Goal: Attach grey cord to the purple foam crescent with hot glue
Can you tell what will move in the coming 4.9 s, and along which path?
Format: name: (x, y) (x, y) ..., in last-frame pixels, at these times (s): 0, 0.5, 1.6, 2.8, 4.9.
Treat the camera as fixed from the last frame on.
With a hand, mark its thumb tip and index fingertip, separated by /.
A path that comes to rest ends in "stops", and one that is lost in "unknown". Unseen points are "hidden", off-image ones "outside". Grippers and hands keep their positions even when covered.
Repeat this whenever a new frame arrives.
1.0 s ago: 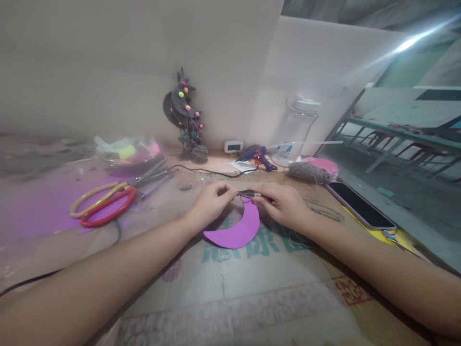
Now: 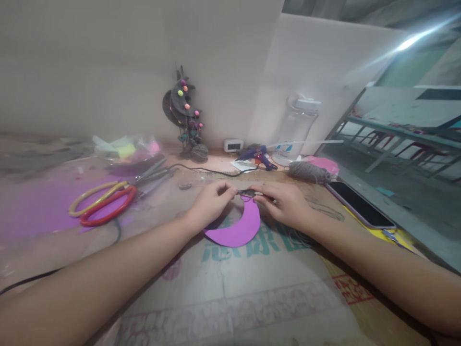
pink metal hair clip: (250, 193) (248, 193) (249, 183) (247, 189) (252, 191)
grey cord: (323, 208) (323, 209) (312, 201) (322, 212) (304, 235)
right hand: (256, 198)/(250, 190) (256, 198)/(249, 192) (255, 188)/(248, 176) (252, 190)/(252, 199) (257, 163)/(260, 162)

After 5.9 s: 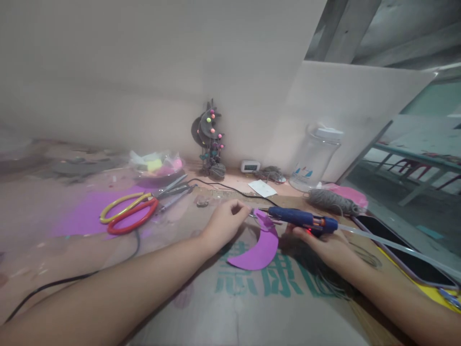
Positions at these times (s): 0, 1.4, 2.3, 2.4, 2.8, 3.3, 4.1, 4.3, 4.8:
blue hot glue gun: (301, 219) (295, 224) (295, 224) (295, 223) (295, 223) (296, 221) (275, 176) (273, 179) (274, 180)
grey cord: (328, 275) (322, 275) (324, 278) (324, 278) (324, 279) (324, 278) (335, 282) (333, 281) (332, 283)
right hand: (290, 227)/(289, 230) (288, 231)/(288, 233) (289, 231)/(293, 235) (289, 230)/(295, 238) (289, 229)/(290, 229) (288, 228)/(288, 226) (275, 183)/(278, 185) (272, 185)/(276, 188) (279, 187)/(280, 183)

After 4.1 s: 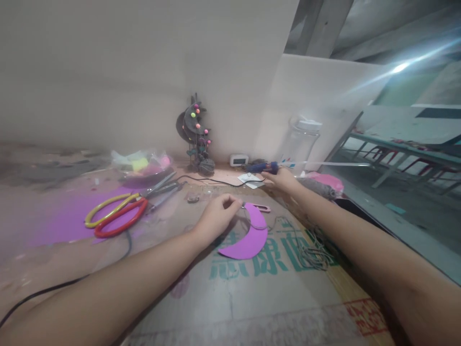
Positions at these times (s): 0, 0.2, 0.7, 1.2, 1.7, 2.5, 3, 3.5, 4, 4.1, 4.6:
purple foam crescent: (254, 241) (255, 242) (255, 242) (254, 239) (250, 245) (255, 242) (257, 245) (259, 252) (262, 256) (261, 255) (256, 238)
pink metal hair clip: (258, 207) (259, 207) (258, 207) (258, 207) (253, 206) (255, 205) (253, 208) (250, 206) (251, 206) (250, 206) (246, 205)
grey cord: (315, 256) (313, 255) (312, 257) (311, 258) (309, 268) (310, 255) (312, 257) (327, 224) (331, 227) stops
left hand: (242, 201)/(239, 209) (242, 201)/(238, 209) (242, 201)/(239, 209) (241, 200)/(239, 208) (241, 200)/(239, 208) (244, 202)/(240, 211) (246, 205)/(241, 213) (250, 208)/(246, 217) (252, 210)/(246, 219) (251, 209)/(246, 218) (242, 198)/(240, 207)
right hand: (263, 174)/(266, 176) (260, 177)/(265, 179) (267, 178)/(268, 174) (262, 223)/(260, 200) (250, 225)/(247, 229) (257, 207)/(250, 190) (257, 207)/(257, 209) (257, 205)/(256, 208) (255, 205)/(255, 209) (256, 204)/(254, 207) (257, 205)/(263, 217)

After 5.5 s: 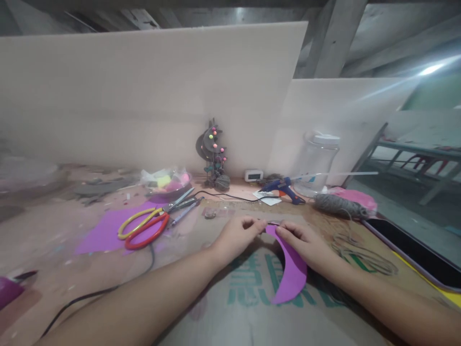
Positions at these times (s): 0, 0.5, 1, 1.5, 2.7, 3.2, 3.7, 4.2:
purple foam crescent: (295, 272) (292, 267) (292, 263) (292, 257) (287, 266) (284, 253) (274, 224) (281, 205)
pink metal hair clip: (273, 225) (270, 223) (264, 223) (268, 224) stops
left hand: (266, 221)/(262, 234) (261, 219)/(264, 229) (243, 204)/(243, 220) (256, 215)/(250, 221) (261, 221)/(263, 224) (256, 213)/(258, 217) (259, 212)/(261, 229) (259, 216)/(256, 225)
right hand: (275, 228)/(283, 242) (275, 227)/(283, 242) (278, 223)/(286, 238) (280, 221)/(283, 234) (276, 225)/(283, 239) (275, 226)/(271, 231) (287, 231)/(273, 220) (283, 236)/(276, 226)

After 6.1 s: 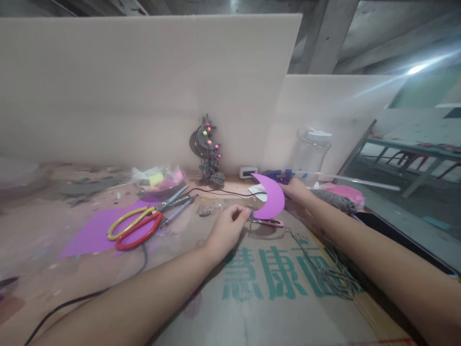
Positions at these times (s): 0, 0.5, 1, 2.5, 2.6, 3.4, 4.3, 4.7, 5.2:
blue hot glue gun: (279, 177) (313, 186) (293, 225) (291, 228) (291, 228) (292, 227) (282, 179) (278, 182) (276, 187)
pink metal hair clip: (267, 222) (265, 222) (263, 222) (257, 220) (257, 220) (258, 220) (271, 224) (270, 224) (265, 222)
right hand: (273, 185)/(278, 190) (299, 194)/(298, 201) (285, 232)/(288, 232) (282, 235)/(287, 237) (282, 235)/(288, 237) (283, 233)/(284, 232) (271, 187)/(275, 186) (271, 189)/(275, 188) (281, 226)/(276, 221)

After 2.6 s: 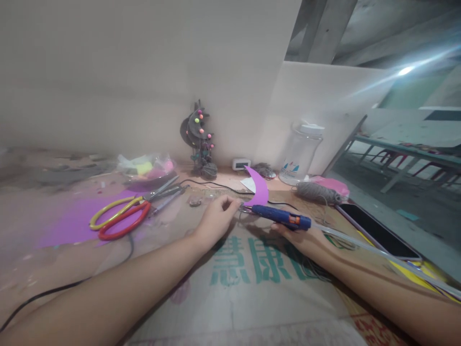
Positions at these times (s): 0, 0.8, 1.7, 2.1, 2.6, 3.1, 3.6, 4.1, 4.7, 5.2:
purple foam crescent: (260, 190) (260, 191) (271, 194) (268, 194) (265, 191) (265, 195) (269, 210) (270, 210) (298, 230) (287, 212)
blue hot glue gun: (280, 217) (281, 216) (274, 170) (270, 173) (267, 177) stops
pink metal hair clip: (248, 210) (248, 210) (261, 214) (260, 214) (256, 212) (248, 216) (254, 210) (255, 210) (261, 214) (258, 213)
grey cord: (313, 262) (316, 265) (322, 266) (319, 263) (319, 267) (318, 270) (318, 263) (318, 263) (318, 261) (308, 249)
left hand: (240, 200)/(237, 210) (241, 201)/(238, 210) (244, 203)/(241, 211) (244, 202)/(240, 211) (242, 201)/(238, 210) (243, 205)/(240, 212) (248, 209)/(244, 217) (248, 210)/(243, 218) (258, 224)/(253, 232) (253, 214)/(249, 222)
right hand: (272, 225)/(277, 226) (272, 222)/(273, 222) (263, 178)/(267, 178) (263, 181)/(267, 180) (271, 215)/(266, 211) (250, 223)/(246, 226) (264, 193)/(263, 195) (270, 196)/(269, 199) (278, 187)/(279, 189) (263, 202)/(252, 195)

